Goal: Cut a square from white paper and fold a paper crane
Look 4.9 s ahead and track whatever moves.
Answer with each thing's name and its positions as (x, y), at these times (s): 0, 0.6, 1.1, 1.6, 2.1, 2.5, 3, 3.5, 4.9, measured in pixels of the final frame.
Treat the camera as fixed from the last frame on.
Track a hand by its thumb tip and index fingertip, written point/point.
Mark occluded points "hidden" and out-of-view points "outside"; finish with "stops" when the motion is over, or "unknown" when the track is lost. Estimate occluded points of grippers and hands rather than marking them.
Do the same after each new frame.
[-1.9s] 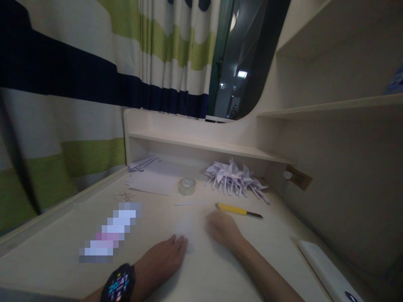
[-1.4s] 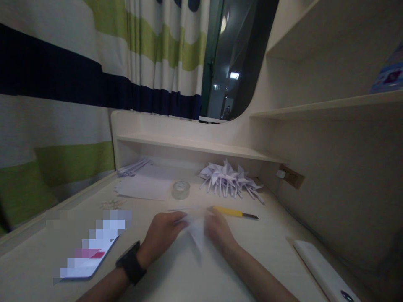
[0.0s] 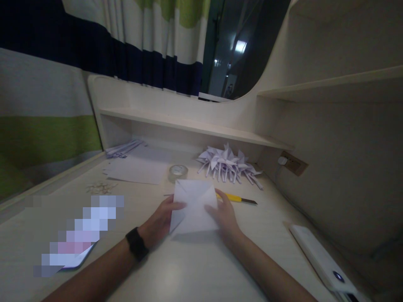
white paper square: (194, 206) (187, 201) (187, 199) (184, 199) (183, 197) (183, 197) (183, 197) (183, 198) (186, 200)
yellow utility knife: (234, 198) (230, 198) (231, 186) (224, 210) (214, 221) (213, 222) (213, 223) (213, 223) (220, 223)
left hand: (189, 206)/(196, 196) (184, 199)/(187, 195) (182, 198)/(184, 195) (181, 199)/(180, 195) (180, 197)/(180, 194) (180, 198)/(181, 194) (181, 198)/(181, 194) (181, 197)/(181, 194) (182, 200)/(182, 200)
right hand: (205, 205)/(214, 191) (225, 199)/(224, 197) (234, 189)/(229, 186) (216, 211)/(226, 201) (206, 224)/(210, 212) (206, 225)/(209, 212) (205, 226)/(208, 213) (205, 226)/(207, 213) (205, 222)/(212, 215)

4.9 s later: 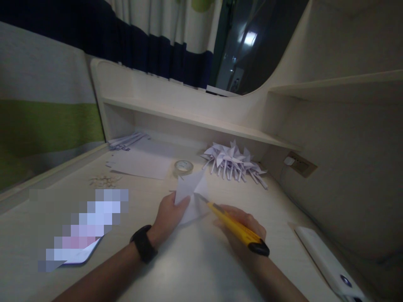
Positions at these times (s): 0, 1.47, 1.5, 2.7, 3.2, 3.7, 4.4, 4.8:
white paper square: (191, 197) (191, 196) (191, 196) (198, 207) (195, 207) (197, 213) stops
yellow utility knife: (234, 225) (235, 199) (235, 196) (251, 201) (254, 207) (249, 199) (252, 199) (259, 207)
small white-tipped stick: hidden hidden hidden hidden hidden hidden (156, 178) (206, 211)
left hand: (190, 197)/(190, 197) (187, 193)/(189, 195) (187, 193)/(189, 195) (191, 207)/(193, 201) (181, 202)/(181, 186) (106, 187)/(109, 192) (155, 181)/(157, 180) (207, 215)/(202, 205)
right hand: (218, 223)/(225, 216) (224, 196)/(227, 194) (225, 193)/(228, 192) (249, 190)/(249, 198) (247, 195)/(247, 199) (247, 194)/(245, 194) (247, 189)/(243, 189) (210, 213)/(205, 211)

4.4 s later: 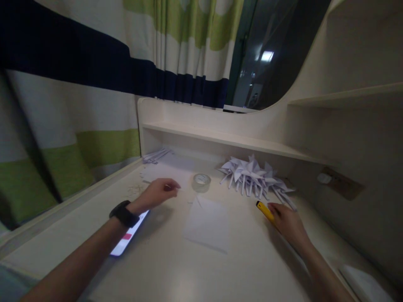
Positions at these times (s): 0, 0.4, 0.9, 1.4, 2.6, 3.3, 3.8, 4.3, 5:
white paper square: (207, 223) (207, 223) (207, 223) (207, 223) (219, 224) (220, 228) (221, 231) (223, 232) (221, 237)
yellow utility knife: (275, 220) (281, 229) stops
small white-tipped stick: (177, 189) (221, 226) (218, 229) (220, 230) (236, 222) (227, 221) (228, 221) hidden hidden
left hand: (176, 191)/(178, 191) (222, 230)/(217, 219) (220, 227)/(218, 224) (221, 231)/(216, 225) (213, 214)/(215, 219) (216, 213)/(221, 220) (222, 228)/(224, 229) (223, 224)/(219, 223) (224, 226)/(218, 235)
right hand: (267, 207)/(264, 208) (224, 228)/(220, 226) (221, 232)/(221, 232) (223, 235)/(216, 229) (238, 215)/(236, 218) (234, 218)/(231, 221) (235, 216)/(233, 218) (232, 220)/(231, 220) (230, 232)/(225, 226)

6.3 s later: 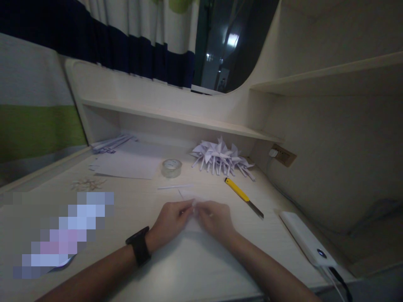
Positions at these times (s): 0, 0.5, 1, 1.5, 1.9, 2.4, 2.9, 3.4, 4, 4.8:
right hand: (201, 210)/(194, 211) (196, 213)/(194, 212) (194, 217)/(195, 207) (193, 217)/(195, 210) (193, 216)/(194, 211) (197, 214)/(195, 206) (199, 214)/(198, 207) (196, 215)/(199, 208) (195, 219)/(199, 212) (196, 213)/(198, 212)

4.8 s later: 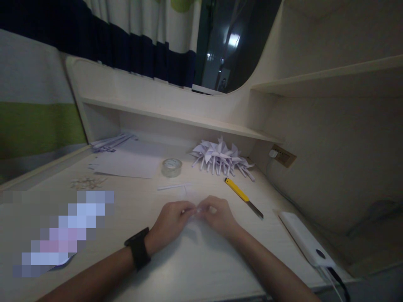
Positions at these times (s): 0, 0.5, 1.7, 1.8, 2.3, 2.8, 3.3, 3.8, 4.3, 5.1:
white paper square: (191, 217) (191, 218) (195, 229) (195, 230) (189, 223) (185, 223) (181, 222) (182, 223) (183, 223) (183, 228)
left hand: (195, 209)/(197, 215) (194, 213)/(198, 216) (195, 197)/(196, 200) (191, 199)/(190, 204) (192, 207)/(188, 214) (186, 213)/(186, 204) (186, 215)/(186, 207) (187, 216)/(186, 208) (188, 218)/(187, 210) (190, 221)/(187, 218)
right hand: (196, 213)/(198, 212) (198, 214)/(198, 210) (216, 219)/(215, 216) (214, 221)/(213, 216) (205, 224)/(204, 219) (197, 223)/(196, 221) (193, 224)/(192, 221) (192, 225)/(192, 223) (193, 227)/(192, 224) (195, 225)/(195, 223)

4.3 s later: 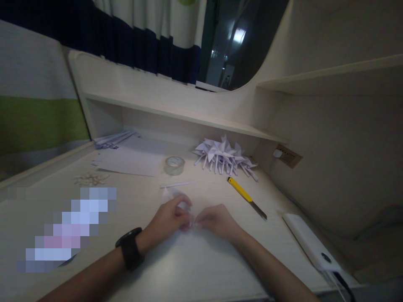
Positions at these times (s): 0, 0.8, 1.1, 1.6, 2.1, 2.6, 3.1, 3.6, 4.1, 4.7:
white paper square: (186, 222) (185, 227) (185, 227) (185, 229) (184, 231) (185, 234) (185, 233) (187, 238) (188, 244) (188, 237)
left hand: (191, 218)/(190, 209) (193, 221)/(189, 218) (195, 220)/(190, 226) (196, 220)/(190, 230) (194, 218)/(190, 229) (195, 215)/(190, 227) (193, 211)/(191, 221) (194, 212)/(192, 223) (195, 215)/(195, 225) (194, 210)/(191, 222)
right hand: (196, 226)/(194, 224) (198, 225)/(198, 223) (198, 225)/(199, 223) (199, 224)/(199, 222) (199, 224)/(201, 222) (200, 221)/(202, 217) (205, 215)/(201, 215) (205, 221)/(201, 221) (207, 223)/(201, 222) (207, 213)/(204, 210)

